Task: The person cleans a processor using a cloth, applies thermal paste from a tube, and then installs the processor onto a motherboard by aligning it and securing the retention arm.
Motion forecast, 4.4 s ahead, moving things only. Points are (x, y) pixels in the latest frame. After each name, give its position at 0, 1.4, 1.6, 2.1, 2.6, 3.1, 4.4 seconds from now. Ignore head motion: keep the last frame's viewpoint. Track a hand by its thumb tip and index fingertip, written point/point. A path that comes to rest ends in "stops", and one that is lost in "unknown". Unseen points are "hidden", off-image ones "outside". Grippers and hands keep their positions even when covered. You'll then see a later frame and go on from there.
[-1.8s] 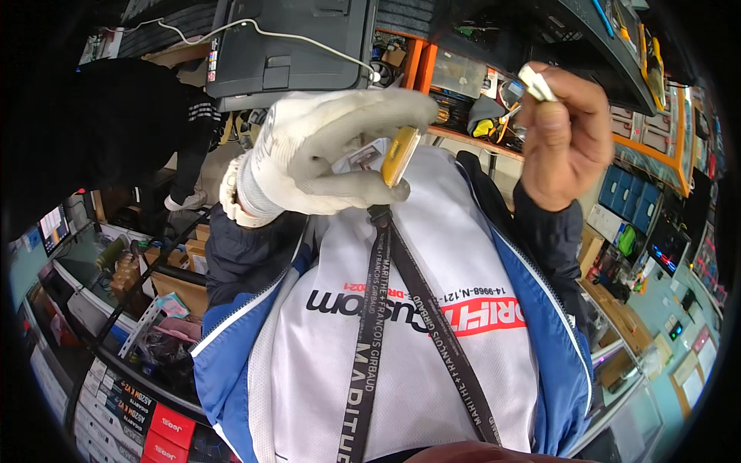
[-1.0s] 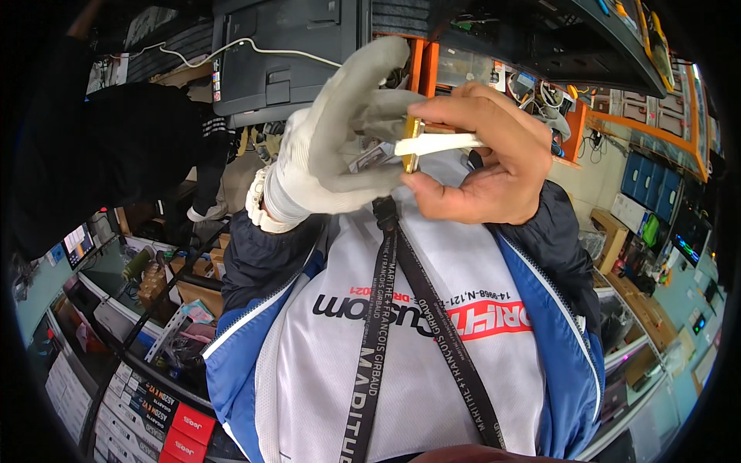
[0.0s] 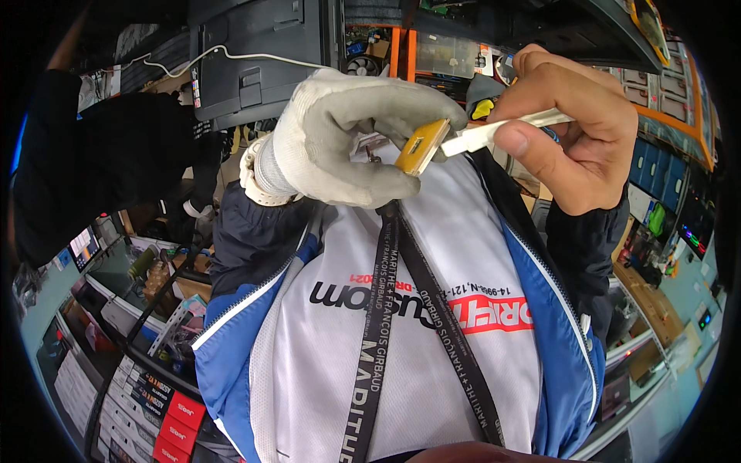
Ryzen processor: (424, 147) (420, 158) (420, 157) (428, 214) (435, 129) (371, 168) (337, 195)
white plastic scraper: (504, 131) (491, 138) (493, 138) (640, 73) hidden hidden hidden
left hand: (394, 168)/(444, 113) (388, 193)/(436, 133) (390, 187)/(435, 131) (408, 235)/(447, 178) (438, 155)/(446, 103) (384, 175)/(372, 161) (338, 190)/(335, 195)
right hand: (508, 148)/(507, 117) (479, 160)/(488, 115) (486, 170)/(493, 116) (644, 83)/(631, 69) unknown

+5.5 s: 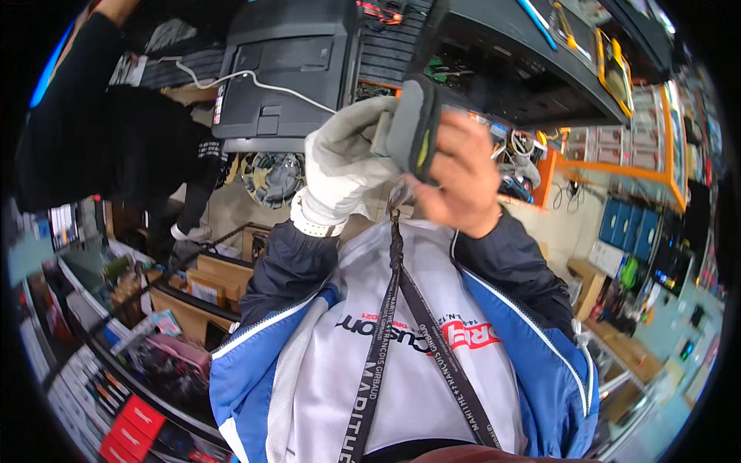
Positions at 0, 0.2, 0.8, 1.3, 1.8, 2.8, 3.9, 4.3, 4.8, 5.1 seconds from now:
Ryzen processor: (383, 134) (440, 143) hidden hidden hidden (518, 84) (503, 81) (516, 79) (525, 79) (526, 77)
grey and yellow microfiber cloth: (417, 127) (452, 132) (486, 127) (489, 115) (452, 91) (490, 98) (476, 85) (476, 117) (488, 90) (519, 111)
left hand: (397, 162)/(380, 96) (450, 181)/(450, 109) (571, 175)/(560, 125) (532, 128)/(547, 93) (493, 95)/(510, 62) (526, 120)/(513, 49) (522, 110)/(507, 51) (516, 105)/(517, 45) (528, 112)/(530, 49) (518, 108)/(530, 44)
right hand: (416, 177)/(414, 152) (473, 183)/(476, 156) (588, 200)/(597, 175) (569, 143)/(575, 114) (526, 116)/(516, 80) (549, 116)/(557, 94) (542, 112)/(556, 84) (555, 127)/(563, 101) (556, 108)/(565, 86) (579, 114)/(584, 104)

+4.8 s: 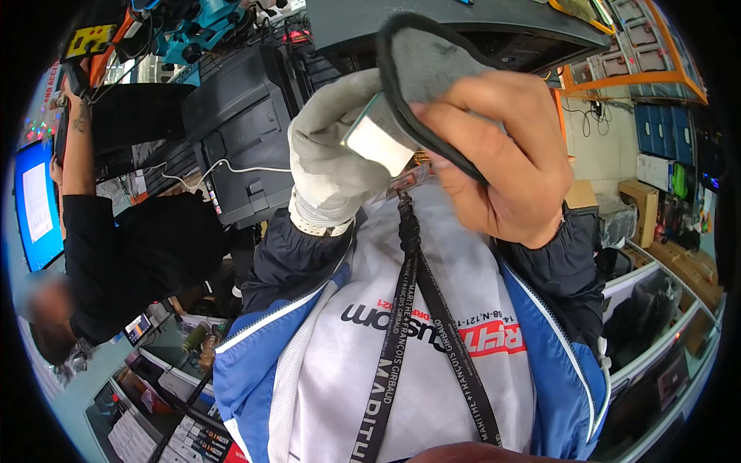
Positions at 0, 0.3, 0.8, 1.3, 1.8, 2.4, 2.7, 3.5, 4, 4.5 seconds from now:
Ryzen processor: (380, 138) (380, 134) (369, 133) (383, 146) (382, 150) (381, 155) (377, 148) (365, 131) (375, 148) (403, 153)
grey and yellow microfiber cloth: (431, 81) (474, 88) (420, 119) (403, 84) (370, 112) (393, 115) (394, 136) (403, 114) (416, 106) (453, 120)
left hand: (400, 182)/(372, 81) (389, 181)/(362, 80) (410, 175)/(347, 75) (401, 157)/(365, 82) (395, 179)/(377, 101) (386, 167)/(377, 97) (380, 159)/(383, 93) (371, 150)/(375, 83) (383, 154)/(384, 82) (401, 183)/(400, 99)
right hand: (439, 153)/(434, 116) (488, 132)/(494, 108) (440, 141)/(439, 117) (426, 155)/(414, 118) (405, 191)/(385, 148) (428, 162)/(419, 128) (439, 196)/(418, 163) (447, 162)/(429, 140) (433, 170)/(419, 126) (468, 135)/(465, 100)

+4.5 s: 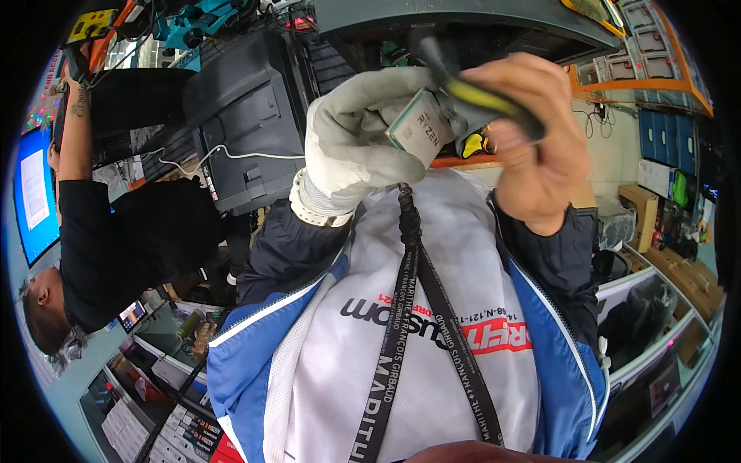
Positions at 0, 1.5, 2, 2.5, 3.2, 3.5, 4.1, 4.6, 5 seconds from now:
Ryzen processor: (421, 127) (431, 186) (401, 165) (379, 147) (314, 103) (314, 127) (281, 71) (278, 121) (291, 132)
grey and yellow microfiber cloth: (477, 95) (444, 152) (481, 122) (458, 123) (426, 162) stops
left hand: (419, 159)/(419, 72) (412, 217)/(431, 167) (386, 216)/(407, 130) (381, 184)/(371, 109) (319, 121)/(295, 63) (321, 139)/(293, 81) (303, 113)/(278, 29) (288, 154)/(271, 47) (302, 173)/(288, 74)
right hand: (493, 111)/(491, 75) (472, 173)/(447, 163) (497, 114)/(497, 106) (496, 111)/(504, 98) outside outside outside outside outside

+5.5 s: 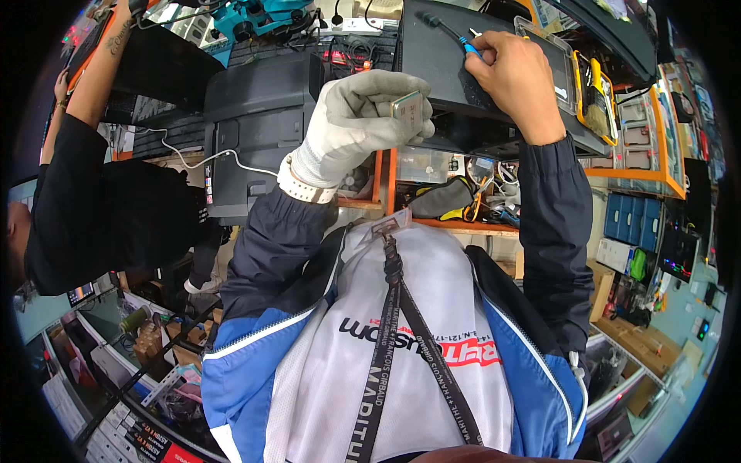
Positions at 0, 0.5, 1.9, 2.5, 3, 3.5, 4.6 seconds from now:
Ryzen processor: (408, 113) (428, 165) (388, 206) (364, 191) (379, 171) (375, 163) (402, 125)
blue-handled brush: (465, 45) (490, 135) (423, 162) (493, 116) (456, 146) (520, 148) (490, 153)
left hand: (411, 137)/(419, 87) (411, 188)/(442, 153) (391, 185)/(405, 179) (352, 182)/(390, 157) (385, 201)/(392, 125) (361, 220)/(398, 95) (383, 138)/(403, 77)
right hand: (477, 53)/(481, 40) (501, 132)/(495, 114) (467, 138)/(448, 119) (496, 126)/(489, 97) (486, 160)/(479, 135) (512, 161)/(521, 135) (508, 177)/(506, 153)

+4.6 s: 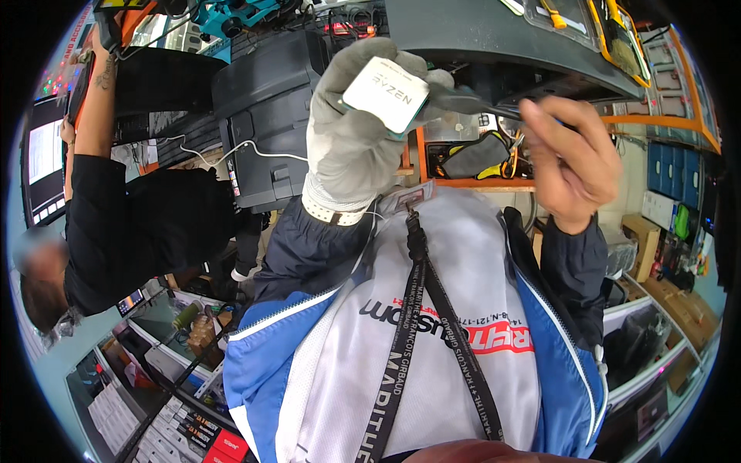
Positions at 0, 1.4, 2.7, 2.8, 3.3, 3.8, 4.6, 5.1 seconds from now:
Ryzen processor: (386, 95) (364, 130) (412, 174) (415, 173) (404, 122) (400, 134) (418, 157) (419, 151)
white plastic scraper: (512, 6) (512, 6) (512, 6) (512, 6) (512, 6) (492, 66) (486, 111) (485, 110)
blue-handled brush: (504, 111) (482, 166) outside outside (457, 0) stops
left hand: (362, 116)/(377, 37) (324, 168)/(350, 41) (415, 229)/(411, 78) (420, 229)/(428, 92) (391, 155)/(405, 75) (359, 165)/(400, 69) (378, 184)/(420, 99) (410, 202)/(417, 100)
right hand: (533, 137)/(523, 110) (495, 169)/(491, 143) (466, 3)/(469, 11) outside/(474, 7) outside (504, 65)/(486, 41) (507, 114)/(491, 80) (491, 121)/(491, 90)

